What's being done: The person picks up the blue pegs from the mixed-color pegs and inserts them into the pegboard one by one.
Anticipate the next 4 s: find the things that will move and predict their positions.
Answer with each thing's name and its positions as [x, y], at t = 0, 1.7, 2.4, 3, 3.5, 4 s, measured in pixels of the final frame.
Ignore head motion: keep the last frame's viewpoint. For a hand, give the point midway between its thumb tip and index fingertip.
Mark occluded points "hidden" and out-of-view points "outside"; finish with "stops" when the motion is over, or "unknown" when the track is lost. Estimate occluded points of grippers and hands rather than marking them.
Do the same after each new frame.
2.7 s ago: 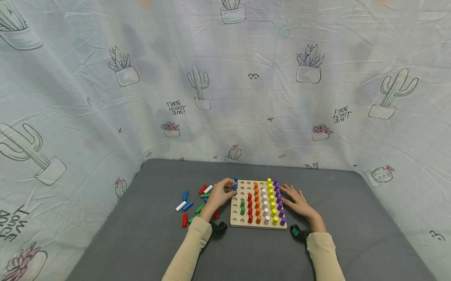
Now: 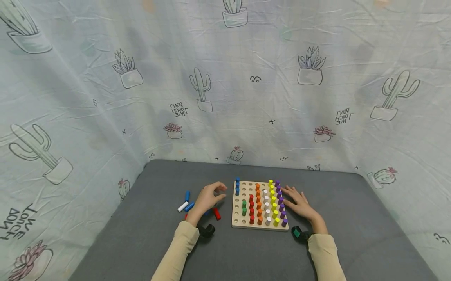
blue peg: hidden [215, 202] [219, 198] [225, 197] [228, 193] [231, 192]
left hand: [224, 194] [216, 205] [220, 199] [224, 199] [227, 196] [230, 195]

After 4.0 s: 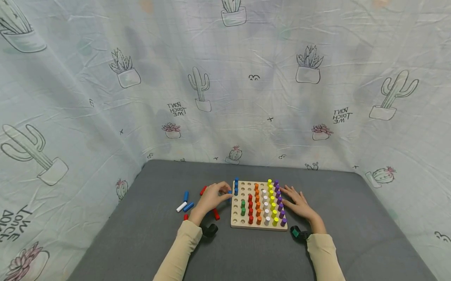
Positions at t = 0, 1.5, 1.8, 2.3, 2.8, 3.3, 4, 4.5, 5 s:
left hand: [229, 195] [235, 196] [235, 197] [234, 197] [230, 198] [225, 199] [216, 199] [212, 203] [210, 206]

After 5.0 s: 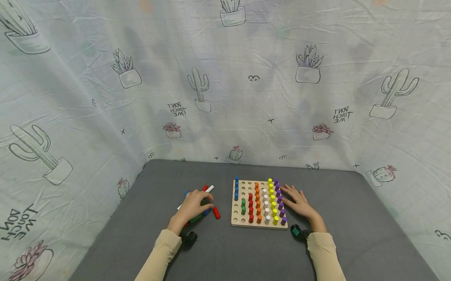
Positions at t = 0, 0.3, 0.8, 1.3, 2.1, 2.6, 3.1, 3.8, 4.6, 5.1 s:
blue peg: [207, 211] [209, 208] [209, 206] [210, 205] [213, 201] [217, 198] [222, 196] [227, 194] [231, 196] [233, 197]
left hand: [211, 206] [210, 208] [210, 209] [211, 208] [213, 204] [217, 201] [221, 200] [227, 196] [230, 199] [232, 200]

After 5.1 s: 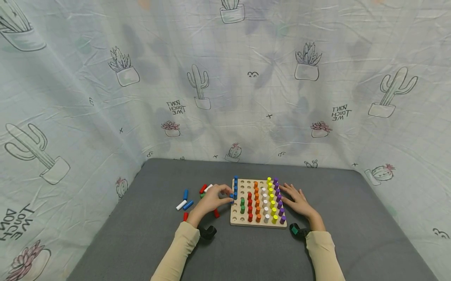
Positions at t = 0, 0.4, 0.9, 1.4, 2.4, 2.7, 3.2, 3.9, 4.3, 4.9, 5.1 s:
left hand: [231, 199] [232, 201] [233, 201] [234, 202] [230, 201] [226, 200] [217, 200] [208, 201] [203, 202] [196, 202] [193, 203]

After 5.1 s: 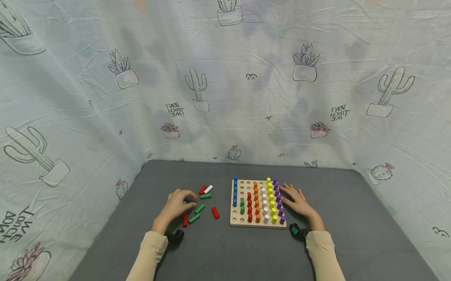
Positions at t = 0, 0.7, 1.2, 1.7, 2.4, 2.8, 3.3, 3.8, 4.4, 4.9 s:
blue peg: hidden [189, 204] [192, 202] [194, 199] [202, 196] [206, 195] [209, 194] [214, 194] [220, 194] [224, 197]
left hand: [193, 204] [191, 206] [192, 205] [194, 203] [200, 200] [204, 199] [208, 197] [213, 197] [219, 197] [223, 201]

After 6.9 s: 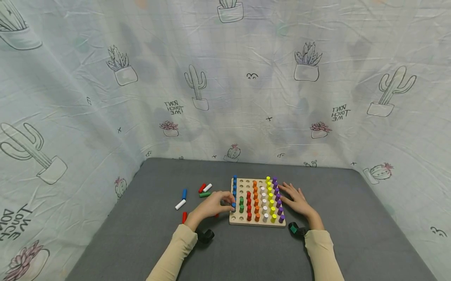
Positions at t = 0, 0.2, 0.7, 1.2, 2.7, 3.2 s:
left hand: [233, 209] [233, 209] [233, 208] [233, 208] [216, 204] [208, 201]

